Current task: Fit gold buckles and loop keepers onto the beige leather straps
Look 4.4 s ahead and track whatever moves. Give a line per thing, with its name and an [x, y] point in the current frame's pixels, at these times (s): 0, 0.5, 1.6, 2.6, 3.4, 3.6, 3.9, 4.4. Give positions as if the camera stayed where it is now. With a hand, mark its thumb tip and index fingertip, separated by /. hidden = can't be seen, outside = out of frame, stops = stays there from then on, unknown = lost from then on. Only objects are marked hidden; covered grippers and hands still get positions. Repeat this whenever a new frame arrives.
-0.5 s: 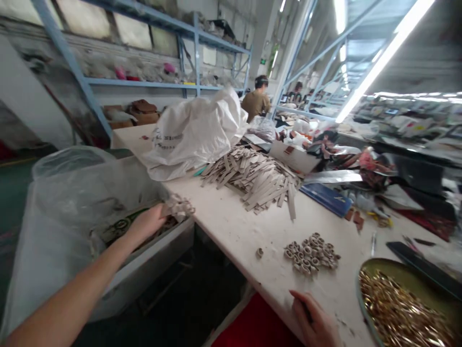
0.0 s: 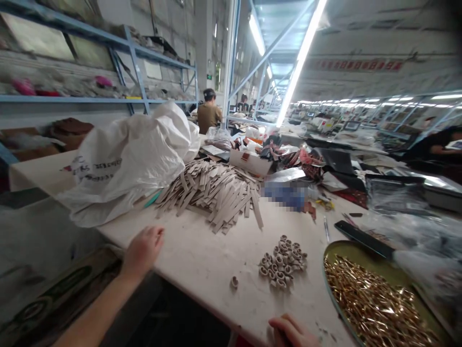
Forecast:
beige leather strap: hidden hidden outside outside outside outside [390, 345] outside
gold buckle: hidden hidden hidden hidden hidden [409, 308] outside outside
beige loop keeper: [234, 282] [234, 282] [260, 297] hidden hidden hidden hidden hidden
left hand: [164, 237]/[165, 236] [239, 214]/[235, 214] [268, 340]/[274, 327] outside unknown

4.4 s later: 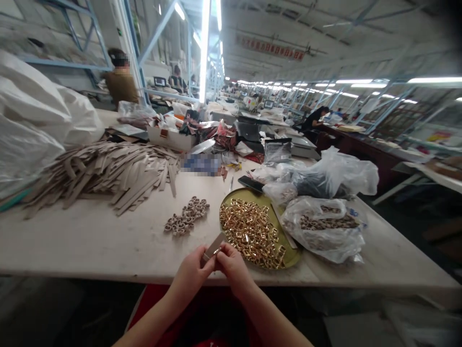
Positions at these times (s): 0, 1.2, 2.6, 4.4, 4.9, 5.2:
beige leather strap: [212, 251] [212, 268] [211, 278] hidden hidden hidden
gold buckle: [217, 251] [203, 275] [200, 286] hidden hidden hidden
left hand: [217, 256]/[214, 259] [207, 278]/[206, 285] [206, 294]/[201, 304] unknown
right hand: [214, 253]/[214, 252] [210, 274]/[211, 275] [205, 280]/[210, 288] [313, 223]/[315, 223] [311, 216]/[311, 215] [314, 218]/[313, 216]

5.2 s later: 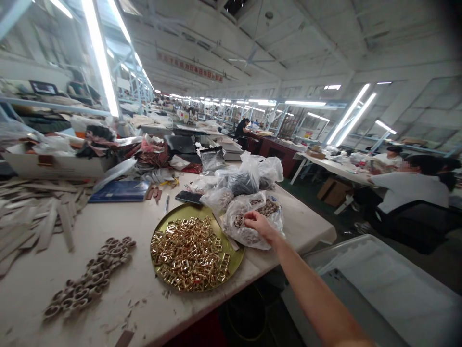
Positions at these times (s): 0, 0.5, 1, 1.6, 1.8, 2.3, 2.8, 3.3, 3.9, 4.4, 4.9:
beige leather strap: hidden [127, 342] outside outside outside outside outside outside outside outside outside
small beige loop keeper: [245, 221] [138, 328] outside outside outside outside outside outside outside hidden hidden
right hand: [244, 220]/[244, 218] [142, 322]/[144, 321] outside outside outside outside outside outside outside outside outside

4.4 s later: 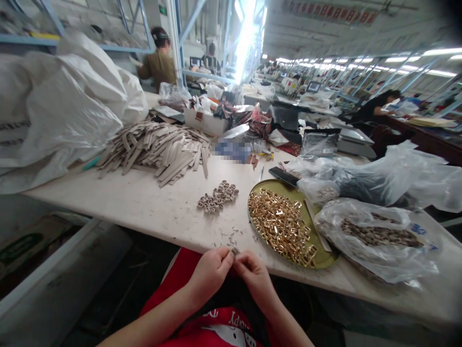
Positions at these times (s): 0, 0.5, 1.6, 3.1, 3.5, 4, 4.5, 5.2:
beige leather strap: [233, 253] [235, 261] [241, 258] [241, 260] [242, 259] stops
left hand: [236, 255]/[235, 270] [238, 264]/[235, 279] [240, 262]/[240, 273] [241, 265]/[241, 279] [241, 263]/[241, 274] [242, 258]/[243, 268] [246, 264]/[247, 272] [246, 262]/[249, 269]
right hand: [233, 265]/[233, 268] [239, 261]/[229, 260] [247, 254]/[238, 253] [246, 259]/[241, 259] [247, 257]/[247, 258] [249, 254]/[243, 248] [253, 261]/[245, 253] [252, 263]/[245, 254]

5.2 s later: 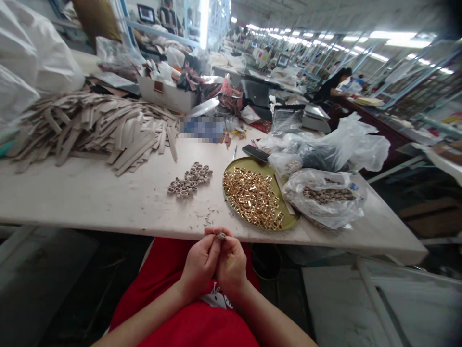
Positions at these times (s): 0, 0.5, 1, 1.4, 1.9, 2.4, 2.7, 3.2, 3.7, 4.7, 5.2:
beige leather strap: [220, 237] [220, 235] [219, 243] [223, 250] [219, 249] [190, 270] [189, 277] [195, 278] [206, 266] [207, 264] [205, 283]
gold buckle: hidden hidden hidden hidden hidden hidden hidden [224, 275] [217, 263] hidden hidden
right hand: [227, 239]/[219, 232] [227, 229]/[223, 225] [231, 247]/[226, 243] [231, 250]/[231, 251] [226, 251]/[222, 252] [227, 266]/[226, 269] [229, 276]/[232, 283] [231, 277]/[235, 285] [232, 257]/[233, 266] unknown

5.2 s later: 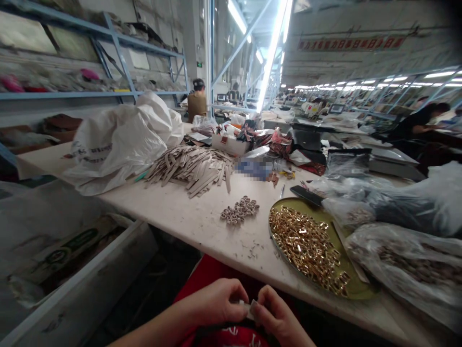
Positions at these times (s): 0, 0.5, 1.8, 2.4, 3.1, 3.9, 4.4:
beige leather strap: [246, 309] [242, 300] hidden [230, 236] [223, 236] stops
beige leather strap: hidden hidden hidden hidden hidden [242, 257] [227, 253]
left hand: [245, 311]/[247, 303] [250, 305]/[249, 303] [250, 272]/[248, 281] [233, 223]/[229, 231] unknown
right hand: [253, 299]/[260, 307] [250, 299]/[250, 297] [246, 286]/[242, 266] [240, 241]/[237, 232] [242, 236]/[242, 224] [265, 228]/[263, 227] [258, 211]/[253, 204]

